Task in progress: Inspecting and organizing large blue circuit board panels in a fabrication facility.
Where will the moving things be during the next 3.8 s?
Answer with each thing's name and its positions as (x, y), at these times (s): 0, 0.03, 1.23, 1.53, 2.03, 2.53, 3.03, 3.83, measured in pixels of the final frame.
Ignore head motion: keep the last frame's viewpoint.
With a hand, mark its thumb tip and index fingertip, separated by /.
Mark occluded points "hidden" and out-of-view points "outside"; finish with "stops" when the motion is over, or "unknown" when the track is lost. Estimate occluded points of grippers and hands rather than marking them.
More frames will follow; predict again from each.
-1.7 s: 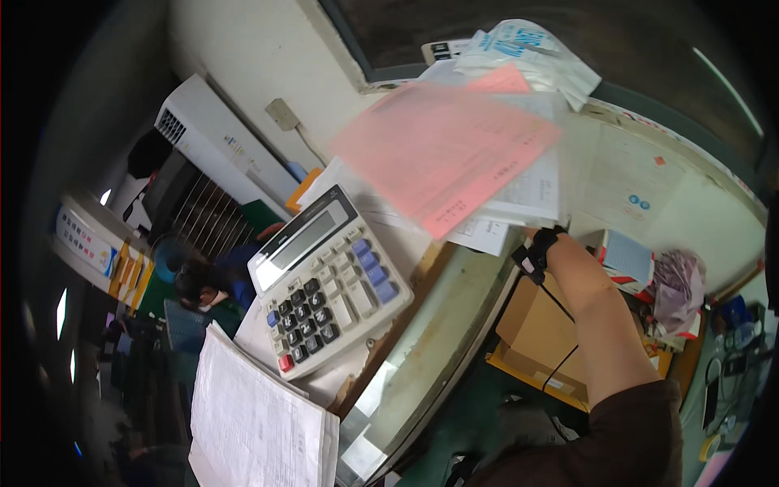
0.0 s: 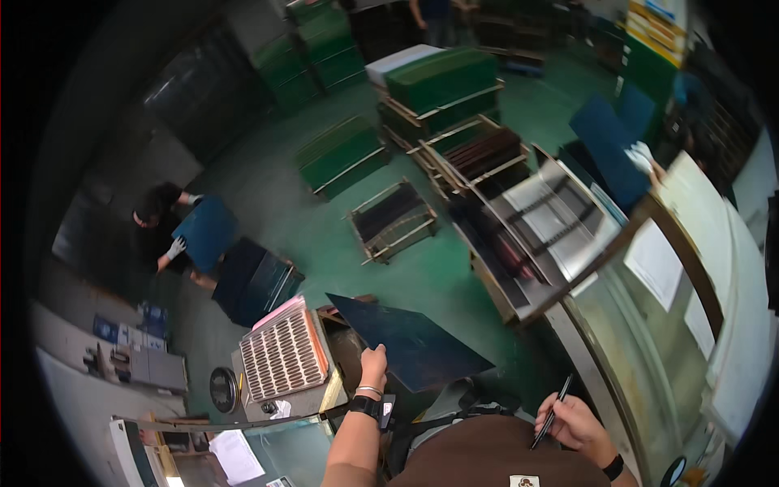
large blue circuit board panel: (411, 345) (406, 342) (262, 313) (252, 294) (243, 269) (234, 259) (214, 298) (235, 209)
black pen: (553, 412) (545, 405) (384, 172) (380, 149) (341, 147) (272, 172) (254, 195) (274, 153)
left hand: (379, 347)/(382, 351) (376, 344)/(379, 349) (255, 344)/(252, 344) (243, 326)/(242, 326) (238, 290)/(240, 292) (225, 284)/(229, 287) (212, 312)/(211, 322) (229, 220)/(233, 221)
right hand: (560, 402)/(547, 404) (552, 394)/(539, 401) (384, 184)/(382, 189) (376, 152)/(374, 157) (338, 155)/(338, 159) (271, 173)/(274, 179) (253, 196)/(257, 201) (272, 154)/(275, 158)

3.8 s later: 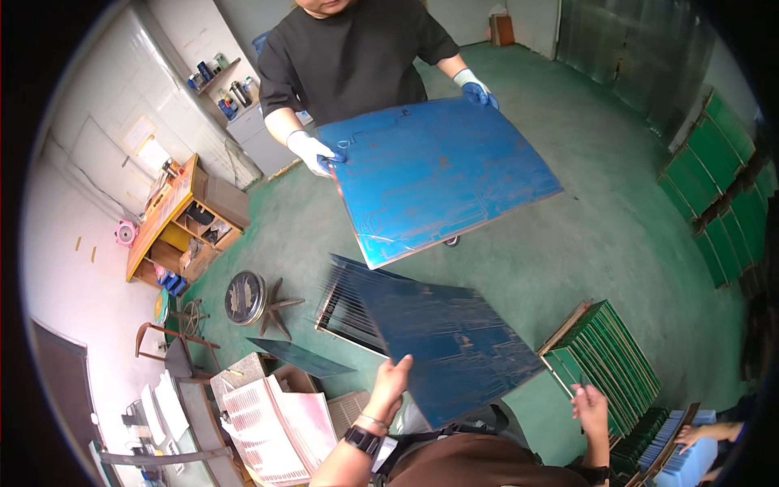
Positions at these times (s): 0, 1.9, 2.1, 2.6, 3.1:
large blue circuit board panel: (444, 343) (506, 87) (486, 75) (432, 67) (363, 82)
left hand: (408, 355)/(414, 355) (497, 88)/(499, 95) (476, 79)/(479, 84) (430, 72)/(431, 76) (367, 85)/(368, 88)
right hand: (578, 390)/(572, 387) (602, 145)/(610, 152) (577, 115)/(583, 120) (515, 73)/(518, 77) (431, 68)/(436, 72)

